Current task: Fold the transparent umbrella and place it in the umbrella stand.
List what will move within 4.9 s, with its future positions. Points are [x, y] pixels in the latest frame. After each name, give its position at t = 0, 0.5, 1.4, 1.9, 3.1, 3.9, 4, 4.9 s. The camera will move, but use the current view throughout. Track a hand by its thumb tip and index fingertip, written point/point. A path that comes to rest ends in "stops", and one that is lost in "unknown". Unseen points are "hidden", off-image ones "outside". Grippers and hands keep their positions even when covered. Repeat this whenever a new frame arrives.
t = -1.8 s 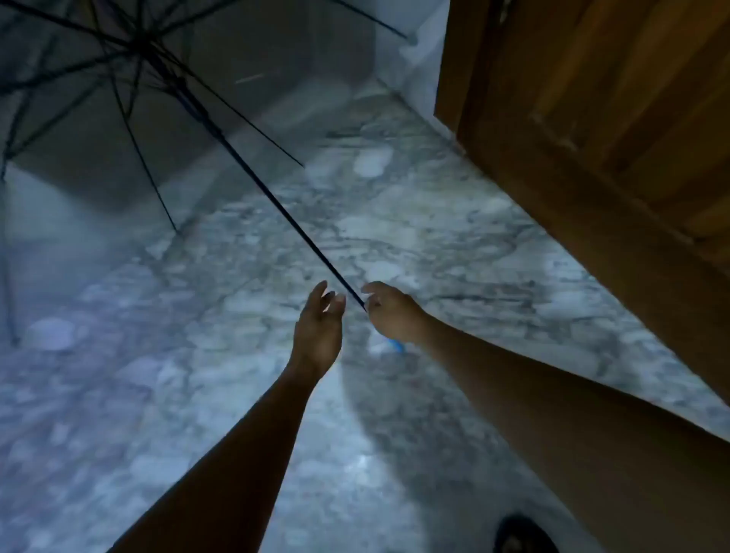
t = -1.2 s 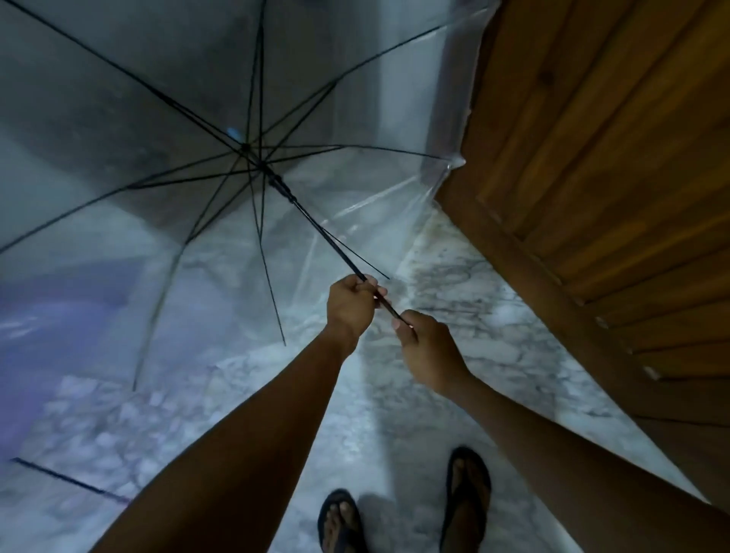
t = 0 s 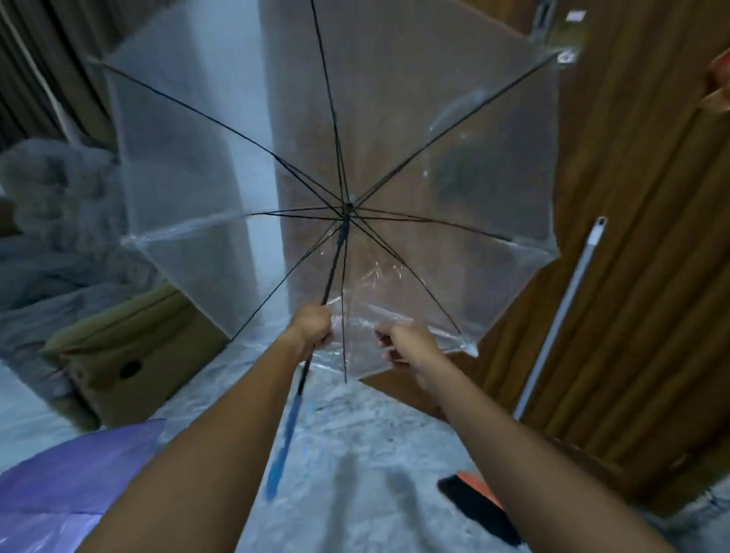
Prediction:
transparent umbrella with blue handle: [344, 226] [532, 263] outside outside outside outside outside outside
left hand: [323, 318]/[330, 317] [382, 315]/[382, 335] [724, 347]/[666, 354] outside outside outside outside outside
right hand: [376, 332]/[375, 339] [504, 273]/[489, 286] outside outside outside outside outside outside

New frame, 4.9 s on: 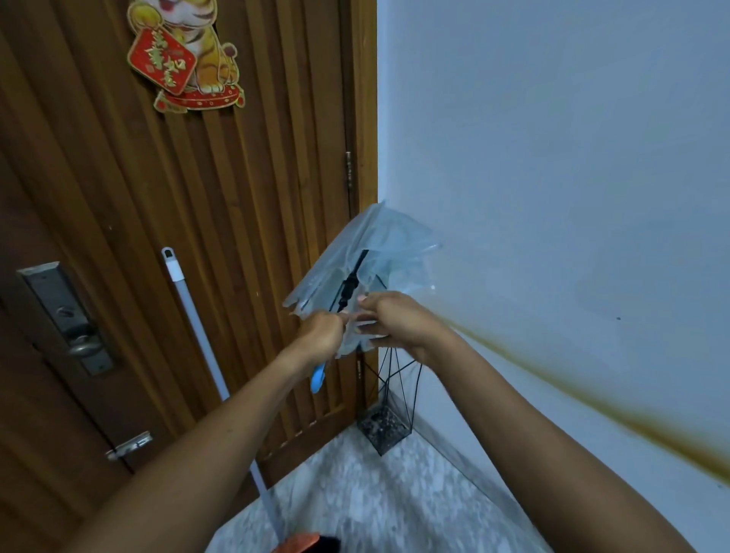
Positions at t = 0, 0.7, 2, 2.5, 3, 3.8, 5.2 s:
transparent umbrella with blue handle: [365, 262] [353, 233] [337, 224] [316, 268] [261, 307] [292, 325] [305, 290]
left hand: [344, 311]/[354, 328] [369, 311]/[356, 341] [351, 244]/[364, 245] [310, 301]/[313, 236] [305, 303]/[299, 285] [328, 296]/[312, 287] [311, 308]/[301, 300]
right hand: [360, 301]/[350, 305] [352, 258]/[372, 259] [342, 285]/[355, 224] [373, 294]/[360, 251] [352, 246]/[358, 252] [387, 266]/[368, 265] [375, 228]/[373, 213]

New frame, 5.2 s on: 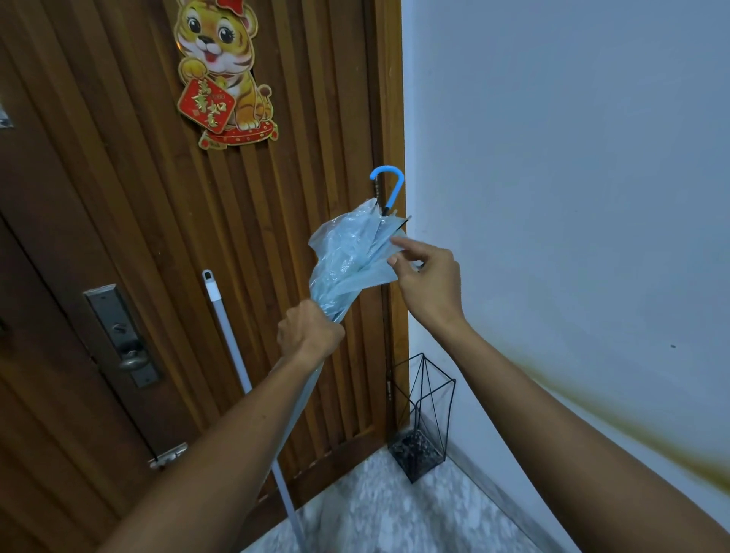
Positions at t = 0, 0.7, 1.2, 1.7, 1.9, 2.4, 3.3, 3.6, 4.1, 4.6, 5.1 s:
transparent umbrella with blue handle: [325, 314] [339, 354] [365, 340] [359, 331] [347, 333] [328, 335] [344, 340] [336, 347] [344, 350] [338, 343] [353, 338]
left hand: [332, 330]/[322, 322] [349, 327]/[370, 327] [397, 328]/[389, 297] [402, 334]/[346, 274] [366, 321]/[348, 283] [336, 320]/[340, 291] [366, 317]/[355, 292] [361, 317]/[346, 296] [368, 322]/[352, 300] [344, 321]/[352, 308] [344, 307]/[372, 304]
right hand: [392, 253]/[390, 238] [389, 260]/[382, 268] [363, 264]/[372, 250] [354, 273]/[362, 257] [352, 275]/[355, 258] [376, 262]/[382, 271] [345, 268]/[358, 276] [362, 283]/[382, 296] [373, 275]/[396, 283] [382, 284]/[389, 277] [368, 275]/[372, 293]

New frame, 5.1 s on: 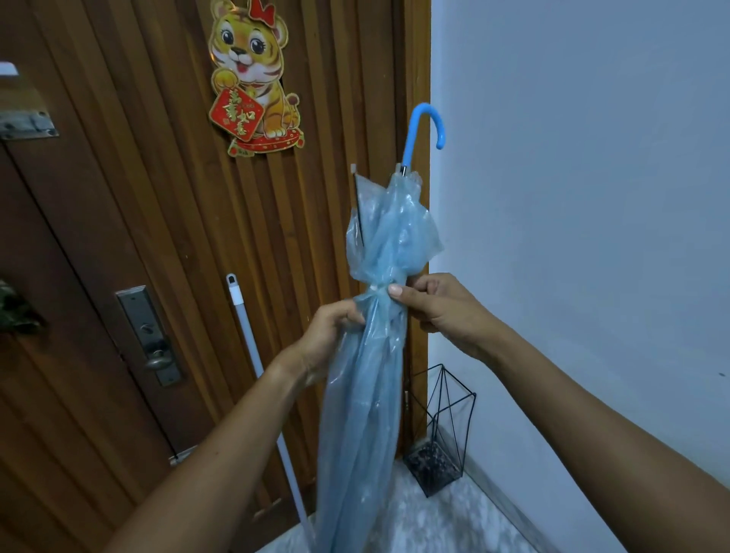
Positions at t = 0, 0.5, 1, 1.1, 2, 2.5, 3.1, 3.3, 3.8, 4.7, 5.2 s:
transparent umbrella with blue handle: [373, 353] [360, 351] [374, 345] [378, 342] [359, 346] [359, 349] [378, 343] [378, 337] [390, 343] [436, 300] [438, 358]
left hand: [365, 321]/[394, 318] [376, 345]/[374, 329] [376, 328]/[413, 321] [376, 322]/[416, 317] [359, 321]/[376, 300] [347, 268]/[380, 271] [359, 285]/[385, 286] [367, 285]/[392, 284] [390, 290]/[405, 290] [429, 282]/[433, 280] [426, 332]/[432, 334]
right hand: [390, 289]/[394, 307] [383, 299]/[395, 311] [393, 282]/[383, 280] [391, 281]/[383, 282] [373, 282]/[370, 282] [369, 284]/[364, 281] [376, 293]/[371, 291] [384, 295]/[375, 295] [403, 294]/[404, 274] [434, 290]/[438, 276] [435, 342]/[442, 336]

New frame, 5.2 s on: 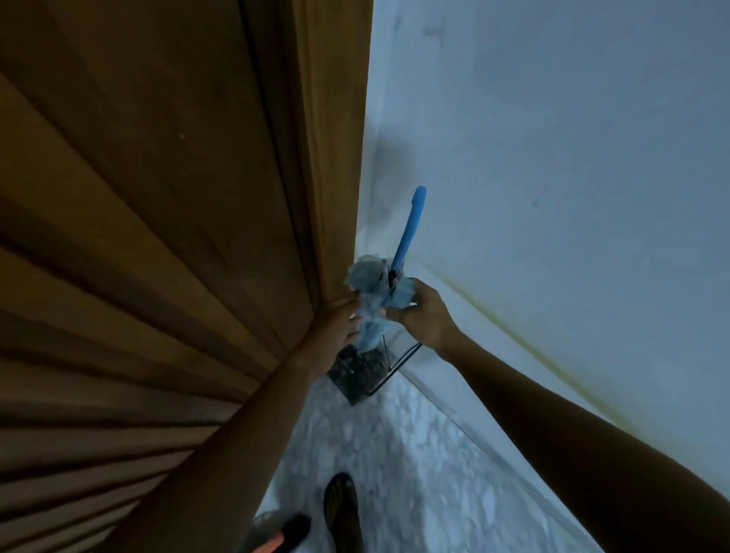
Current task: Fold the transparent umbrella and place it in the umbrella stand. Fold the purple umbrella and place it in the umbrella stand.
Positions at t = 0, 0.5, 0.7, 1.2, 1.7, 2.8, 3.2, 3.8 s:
transparent umbrella with blue handle: [374, 302] [375, 331] [375, 335] [372, 328] stops
left hand: [360, 299]/[372, 299] [364, 314]/[370, 316] [365, 315]/[371, 317] [353, 341]/[348, 334] outside unknown
right hand: [380, 317]/[392, 295] [377, 330]/[382, 318] [375, 332]/[383, 321] [376, 354]/[410, 328] outside unknown

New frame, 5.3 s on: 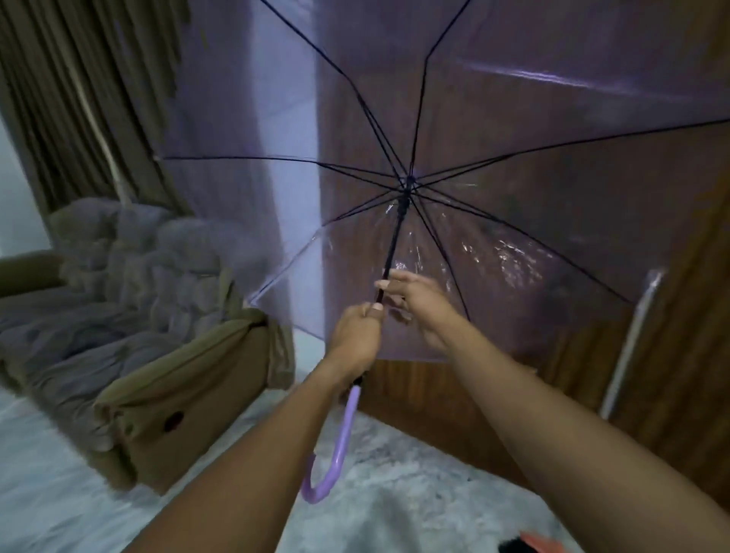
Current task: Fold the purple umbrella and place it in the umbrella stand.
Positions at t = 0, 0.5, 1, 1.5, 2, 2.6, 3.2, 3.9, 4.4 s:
purple umbrella: [405, 203] outside outside outside outside outside outside outside outside
left hand: [376, 305]/[379, 333] outside outside outside outside outside outside outside outside
right hand: [378, 287]/[381, 275] outside outside outside outside outside outside outside outside

